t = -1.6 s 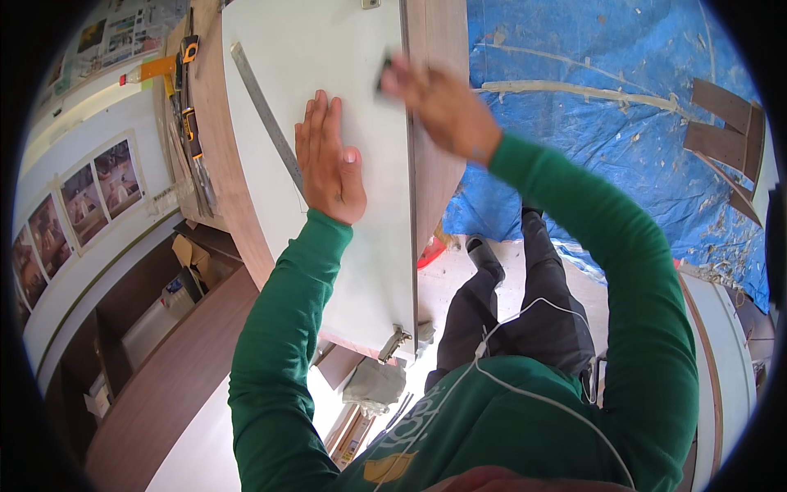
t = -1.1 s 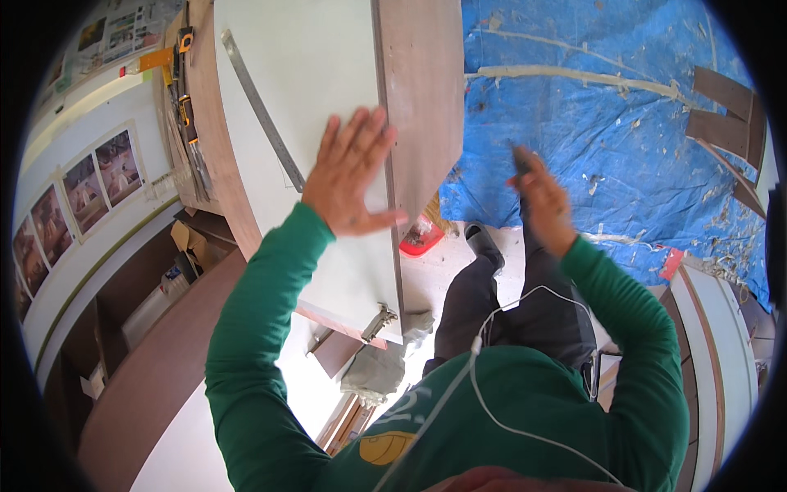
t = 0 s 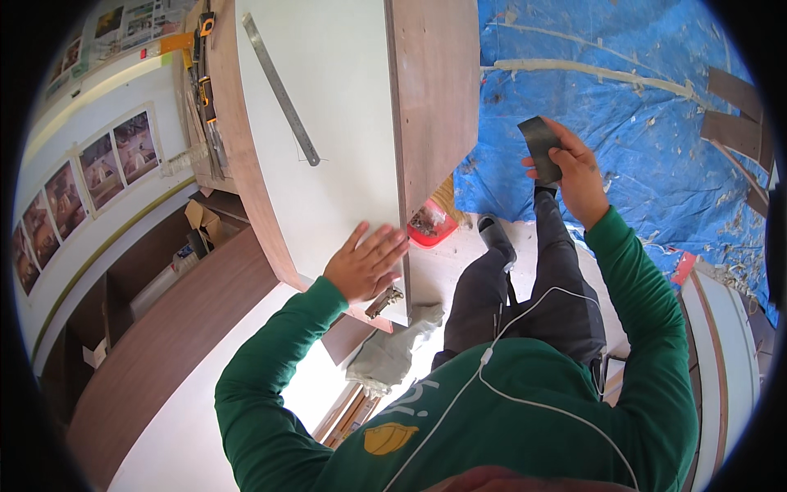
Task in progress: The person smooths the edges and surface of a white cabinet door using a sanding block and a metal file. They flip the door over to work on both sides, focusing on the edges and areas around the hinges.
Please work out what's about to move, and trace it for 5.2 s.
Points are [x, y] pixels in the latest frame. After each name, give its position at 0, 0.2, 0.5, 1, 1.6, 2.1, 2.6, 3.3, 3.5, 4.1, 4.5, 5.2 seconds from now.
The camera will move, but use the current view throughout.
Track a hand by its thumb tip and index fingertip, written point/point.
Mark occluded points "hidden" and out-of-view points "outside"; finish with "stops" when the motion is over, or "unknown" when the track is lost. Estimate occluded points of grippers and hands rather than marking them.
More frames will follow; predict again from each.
dark sanding block: [540, 148] [531, 139] [476, 106] [435, 47] outside [417, 132] [423, 247] [393, 72] outside outside outside outside
left hand: [397, 274]/[405, 240] [403, 242]/[405, 203] [403, 62]/[386, 12] [355, 34]/outside [356, 38]/[336, 2] [352, 35]/[335, 2] [349, 31]/[334, 1] [350, 41]/[335, 6] [353, 40]/[337, 6] unknown
right hand: [553, 150]/[537, 123] [536, 147]/[522, 120] [494, 133]/[477, 93] outside [427, 8]/outside [440, 144]/[390, 144] [440, 253]/[398, 253] [421, 89]/[377, 55] [416, 2]/outside outside outside outside

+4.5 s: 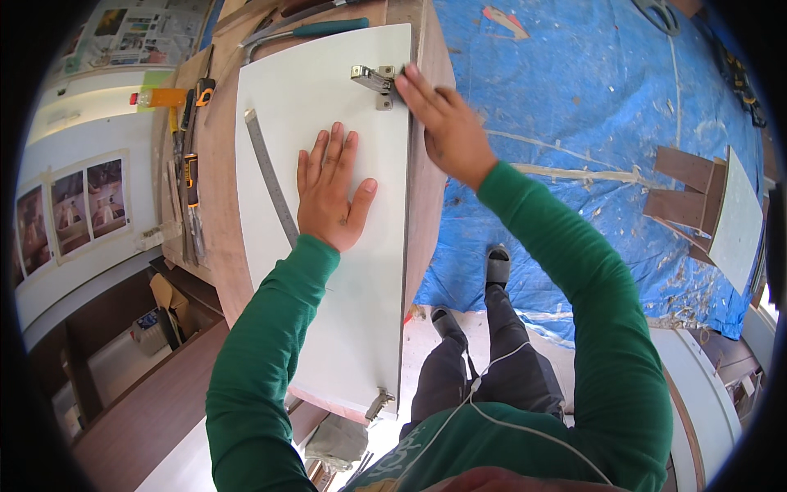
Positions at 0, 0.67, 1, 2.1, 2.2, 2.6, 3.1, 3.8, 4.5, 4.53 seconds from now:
dark sanding block: [403, 76] [406, 87] [404, 70] [417, 53] [417, 56] [422, 64] [422, 70] [416, 60] [418, 52] [417, 54]
right hand: [433, 122]/[398, 79] [430, 137]/[402, 83] [435, 115]/[404, 65] [446, 73]/[412, 57] [445, 73]/[412, 57] [445, 78]/[415, 70] [442, 85]/[416, 84] [441, 84]/[412, 83] [437, 75]/[412, 71] [436, 77]/[410, 73]

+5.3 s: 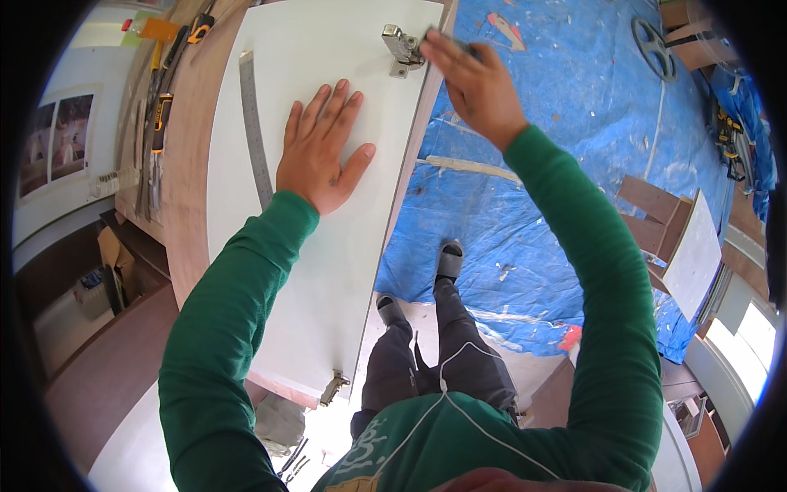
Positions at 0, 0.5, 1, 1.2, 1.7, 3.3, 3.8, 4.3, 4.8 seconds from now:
dark sanding block: [438, 41] hidden hidden hidden [395, 157] [384, 183] [521, 277] [534, 291] [559, 305]
left hand: [365, 146]/[356, 95] [363, 148]/[353, 98] [360, 149]/[350, 96] [363, 147]/[355, 95] [356, 144]/[350, 96] [351, 146]/[349, 97] [385, 128]/[352, 71] [390, 314]/[377, 279] [375, 415]/[378, 402]
right hand: [451, 76]/[422, 49] [433, 99]/[421, 44] [422, 125]/[414, 67] [423, 120]/[415, 64] [410, 186]/[377, 153] [388, 215]/[366, 182] [536, 294]/[523, 268] [549, 300]/[535, 280] [564, 306]/[561, 293]

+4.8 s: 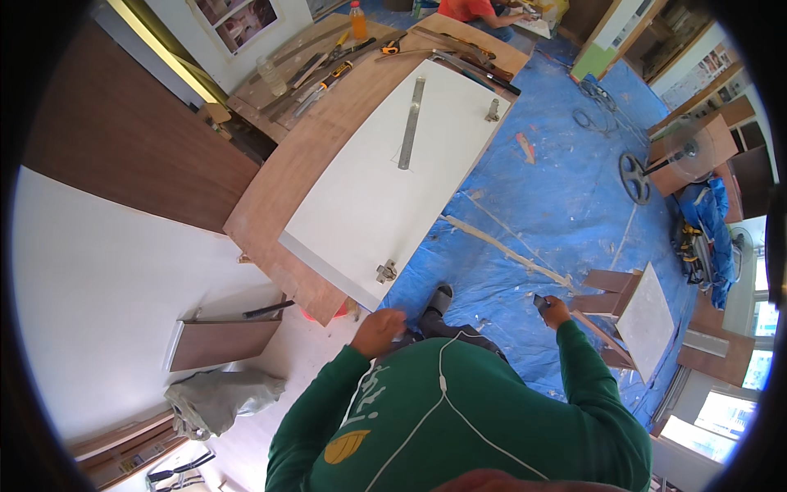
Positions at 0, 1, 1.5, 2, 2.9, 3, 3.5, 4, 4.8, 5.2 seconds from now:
white cabinet door with hinges: [401, 172] [401, 172] [401, 172] [401, 172] [401, 172] [401, 172] [403, 169] [405, 160] [394, 164] [311, 105]
dark sanding block: [540, 303] [522, 80] [483, 68] stops
steel ruler: [411, 123] [411, 123] [411, 123] [405, 140] [447, 41] [444, 44] [456, 41] stops
left hand: [402, 320]/[400, 321] [421, 373]/[415, 371] [442, 377]/[438, 377] [444, 369]/[441, 369] [435, 295]/[410, 293] [434, 286]/[416, 289] [412, 241]/[421, 239] [414, 228]/[420, 225] [407, 219]/[400, 212] [392, 170]/[344, 145]
right hand: [543, 307]/[540, 302] [524, 87]/[521, 87] [471, 72]/[476, 74] [414, 121]/[404, 114] [471, 49]/[470, 43] [467, 51]/[468, 45] [484, 93]/[478, 95] [483, 93]/[484, 101] [465, 82]/[475, 86] [469, 53]/[452, 66]

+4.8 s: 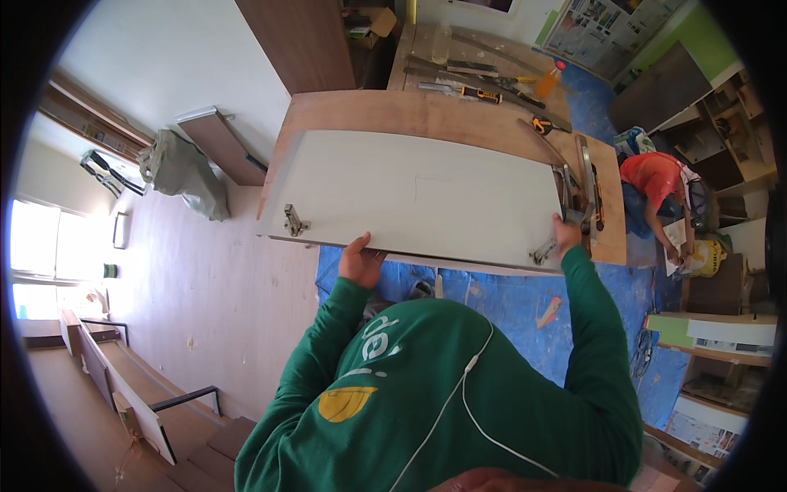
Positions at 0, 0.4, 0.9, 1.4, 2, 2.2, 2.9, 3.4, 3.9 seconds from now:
white cabinet door with hinges: [424, 194] [380, 86] outside [379, 86] [400, 211] [409, 211] [417, 217] [420, 226] [418, 225]
left hand: [365, 233]/[373, 224] [288, 185]/[294, 136] [121, 91]/[185, 46] [261, 10]/[234, 49] [408, 136]/[393, 127] [421, 152]/[410, 140] [435, 166]/[418, 151] [429, 184]/[423, 172] [279, 196]/[279, 197]
right hand: [554, 213]/[558, 226] [569, 195]/[547, 188] [598, 174]/[608, 165] [575, 104]/[547, 87] [459, 248]/[447, 251] [459, 253]/[444, 259] [473, 257]/[457, 264] [476, 262]/[459, 269] [479, 260]/[464, 267]

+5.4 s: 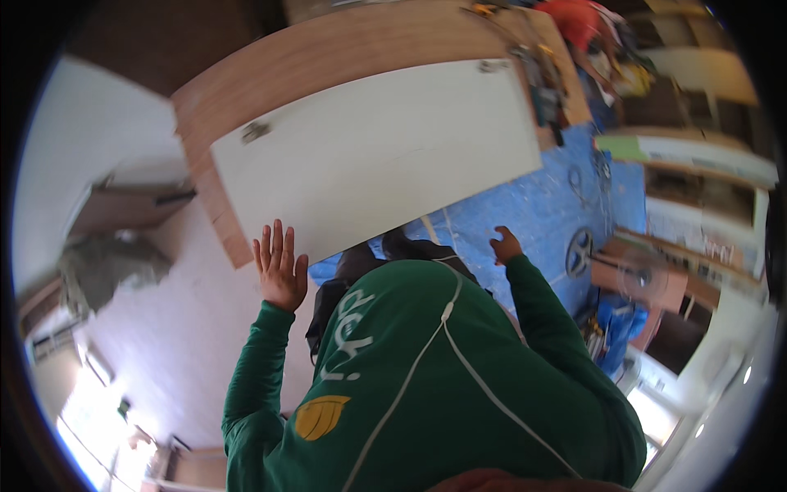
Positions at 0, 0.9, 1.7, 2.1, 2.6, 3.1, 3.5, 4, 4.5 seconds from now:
metal file with black handle: [555, 121] [555, 121] [565, 108] [560, 113] [589, 121] [530, 188] [520, 172] [484, 190] [507, 212]
left hand: [307, 251]/[295, 223] [402, 139]/[393, 108] [397, 139]/[391, 108] unknown
right hand: [498, 247]/[497, 233] [490, 118]/[512, 108] [556, 126]/[561, 129] [556, 135]/[562, 125] [580, 145]/[586, 138] [524, 220]/[521, 223] [501, 181]/[499, 192] [463, 194]/[461, 205] [491, 224]/[491, 226]

